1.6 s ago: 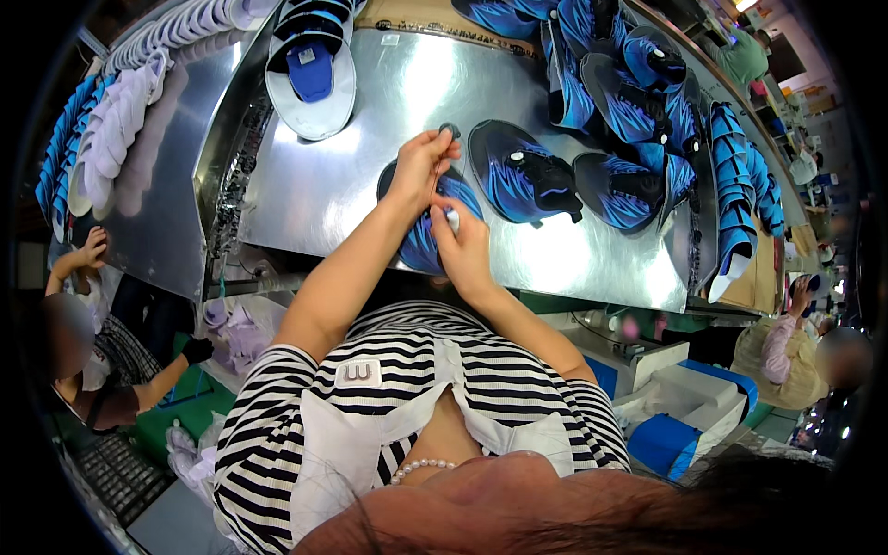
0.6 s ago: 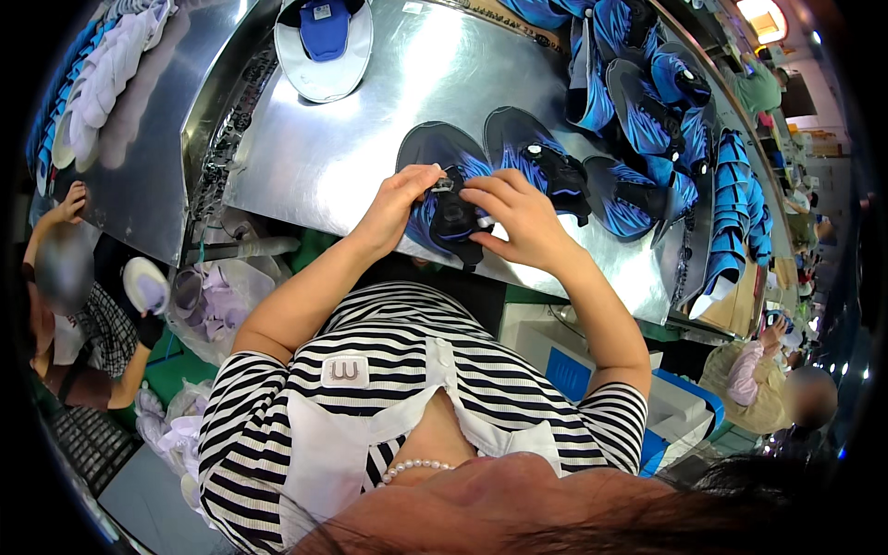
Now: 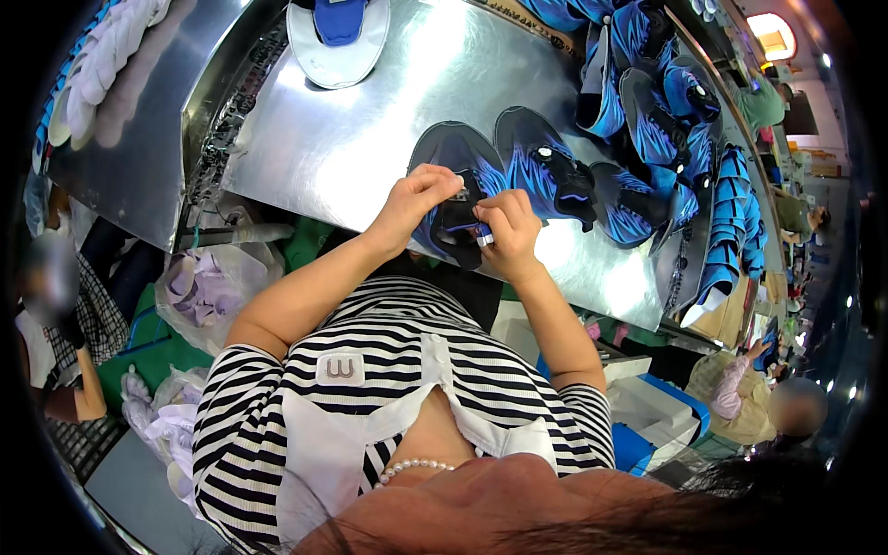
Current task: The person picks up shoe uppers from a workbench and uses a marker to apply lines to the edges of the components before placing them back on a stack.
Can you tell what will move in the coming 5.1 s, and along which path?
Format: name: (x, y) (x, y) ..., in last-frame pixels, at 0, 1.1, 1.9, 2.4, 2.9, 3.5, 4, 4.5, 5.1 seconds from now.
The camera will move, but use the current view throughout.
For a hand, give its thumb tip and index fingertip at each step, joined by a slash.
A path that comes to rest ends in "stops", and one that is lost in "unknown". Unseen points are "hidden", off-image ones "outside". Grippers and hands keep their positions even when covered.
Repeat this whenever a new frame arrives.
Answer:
small blue and white marker: (484, 239) hidden (489, 251) (537, 171) (580, 169) (567, 112) (495, 198) (570, 211) (541, 227)
blue and black shoe upper: (455, 191) (448, 179) (455, 176) (364, 154) (302, 47) (284, 71) stops
blue and black shoe upper: (544, 166) (544, 166) (544, 166) (540, 168) (467, 147) (454, 144) (470, 174) (478, 216) (477, 223)
blue and black shoe upper: (601, 89) (601, 89) (601, 89) (601, 89) (601, 89) (560, 100) (561, 126) stops
left hand: (449, 181)/(457, 185) (449, 211)/(454, 175) (458, 240)/(466, 226) (330, 92)/(363, 63) (316, 8)/outside (474, 132)/(457, 113) (487, 151)/(500, 130) (478, 209)/(495, 177) (490, 215)/(506, 178)
right hand: (481, 222)/(482, 214) (466, 216)/(483, 175) (476, 230)/(476, 217) (524, 158)/(532, 143) (561, 163)/(585, 155) (566, 121)/(578, 109) (475, 190)/(490, 154) (535, 206)/(525, 174) (513, 213)/(524, 174)

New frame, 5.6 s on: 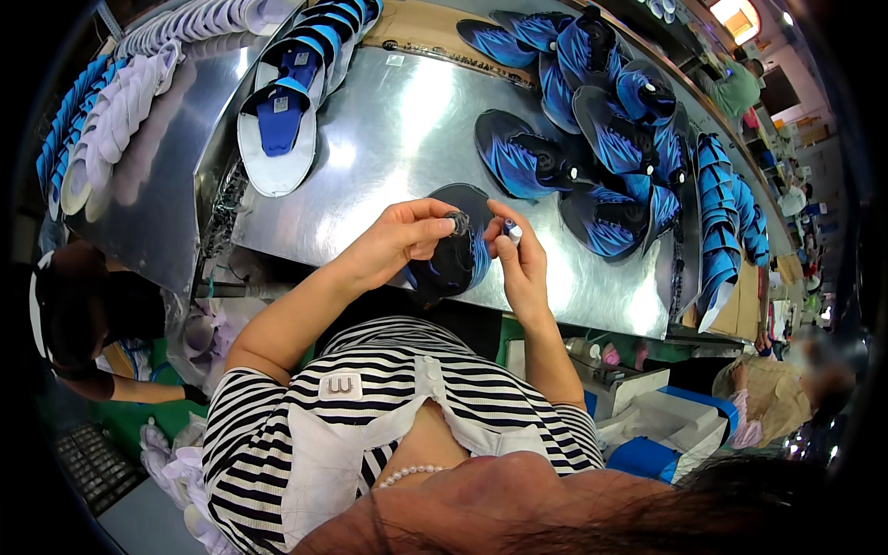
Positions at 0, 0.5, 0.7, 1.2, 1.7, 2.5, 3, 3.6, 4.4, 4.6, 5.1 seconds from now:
small blue and white marker: (512, 232) (488, 228) (485, 229) (486, 233) (484, 234) (503, 263) (472, 223) (504, 236) (457, 257) (460, 259) (461, 250)
blue and black shoe upper: (451, 247) (448, 241) (447, 238) (449, 239) (448, 240) (449, 256) (438, 235) (432, 221) stops
left hand: (448, 224)/(459, 220) (453, 230)/(462, 238) (456, 230)/(464, 239) (458, 232)/(465, 241) (456, 231)/(462, 239) (459, 194)/(462, 196) (464, 169)/(465, 167) (416, 186)/(426, 180) (447, 227)/(438, 231) (442, 268)/(437, 230) (439, 259)/(438, 229)
right hand: (493, 239)/(485, 213) (502, 206)/(481, 207) (499, 211)/(477, 209) (501, 214)/(477, 212) (501, 216)/(475, 215) (480, 248)/(472, 243) (450, 213)/(443, 203) (486, 233)/(480, 203) (457, 247)/(458, 242) (458, 255)/(449, 223) (452, 257)/(453, 224)

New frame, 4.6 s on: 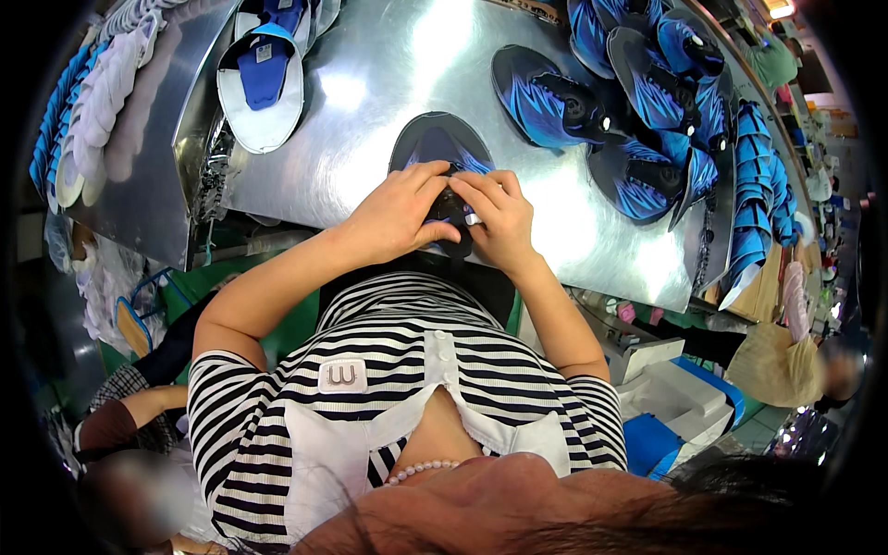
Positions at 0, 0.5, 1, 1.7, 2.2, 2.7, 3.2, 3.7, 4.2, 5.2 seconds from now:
small blue and white marker: (472, 216) (473, 206) (476, 259) (505, 133) (584, 126) (639, 101) (578, 143) (512, 221) (500, 203) (502, 206)
blue and black shoe upper: (441, 178) (445, 179) (451, 168) (412, 160) (271, 66) (251, 97) stops
blue and black shoe upper: (547, 100) (547, 100) (547, 100) (547, 100) (531, 100) (479, 96) (478, 179) (456, 221) stops
blue and black shoe upper: (652, 80) (652, 80) (652, 80) (652, 80) (652, 80) (623, 76) (551, 140) (551, 154) stops
left hand: (450, 226)/(446, 183) (448, 216)/(447, 182) (439, 232)/(448, 220) (381, 174)/(399, 138) (244, 33)/(260, 4) (396, 122)/(417, 89) (487, 149)/(497, 139) (461, 163)/(472, 172) (469, 205)/(475, 222) (469, 197)/(483, 212)
right hand: (470, 211)/(459, 176) (464, 212)/(464, 176) (464, 242)/(465, 226) (448, 140)/(443, 126) (572, 119)/(583, 121) (635, 101)/(647, 96) (566, 150)/(575, 128) (504, 227)/(493, 204) (518, 181)/(491, 175) (526, 187)/(492, 183)

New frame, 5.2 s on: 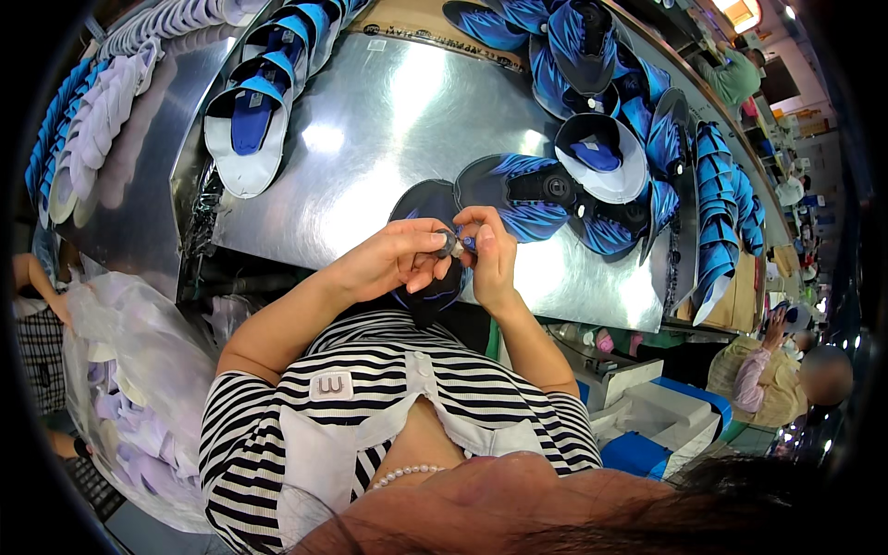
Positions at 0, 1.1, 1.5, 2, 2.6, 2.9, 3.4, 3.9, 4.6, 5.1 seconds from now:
small blue and white marker: (469, 243) (428, 239) (414, 236) (451, 282) (461, 283) (467, 284) (472, 281) (462, 274) (435, 285) (446, 277)
blue and black shoe upper: (427, 253) (400, 253) (431, 238) (432, 246) (425, 241) (437, 248) (439, 248) (441, 240) (434, 210) (439, 203)
left hand: (439, 236)/(452, 249) (459, 183)/(466, 174) (412, 149)/(419, 148) (421, 206)/(436, 213) (412, 198)/(427, 210) (427, 219)/(445, 228) (448, 247)/(454, 239) (444, 264)/(446, 238) (404, 260)/(411, 246) (421, 253)/(427, 242)
right hand: (489, 225)/(460, 223) (407, 240)/(395, 224) (400, 238)/(406, 216) (445, 295)/(445, 255) (431, 279)/(433, 266) (457, 273)/(461, 257) (458, 264)/(466, 249) (463, 266)/(457, 242) (420, 271)/(424, 252) (441, 263)/(436, 243)

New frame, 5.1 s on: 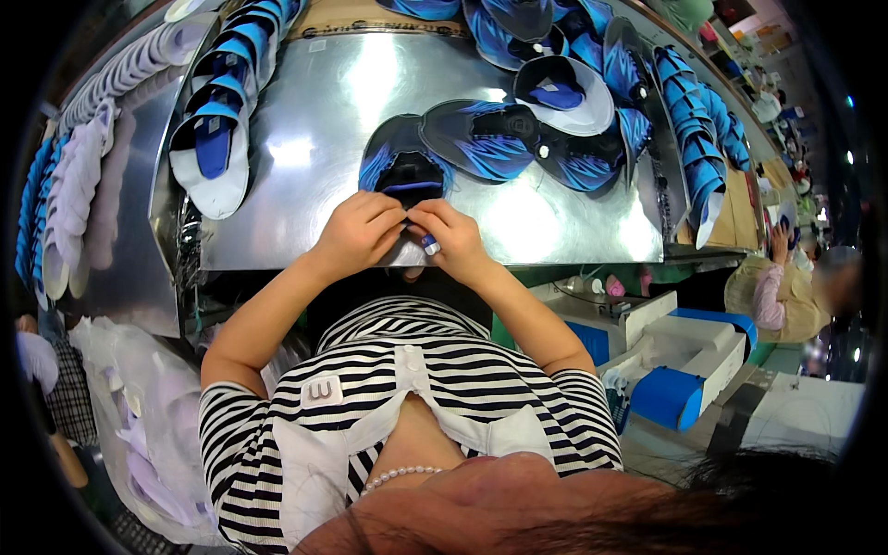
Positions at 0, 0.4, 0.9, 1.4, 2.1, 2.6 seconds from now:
small blue and white marker: (430, 244) (460, 141) (514, 153) (520, 118) (526, 73) (452, 221)
blue and black shoe upper: (407, 173) (372, 168) (217, 152) (203, 170) stops
blue and black shoe upper: (480, 139) (480, 139) (465, 150) (329, 166) (379, 241) (384, 252)
blue and black shoe upper: (563, 94) (563, 94) (563, 94) (560, 103) (521, 107) (493, 105)
left hand: (400, 226)/(402, 213) (347, 206)/(358, 170) (189, 121)/(192, 94) (332, 211)/(342, 163) (384, 190)/(392, 147) (384, 190)/(400, 183)
right hand: (423, 233)/(412, 213) (404, 149)/(399, 146) (489, 157)/(509, 135) (609, 147)/(595, 115) (503, 86)/(511, 65) (444, 233)/(423, 208)

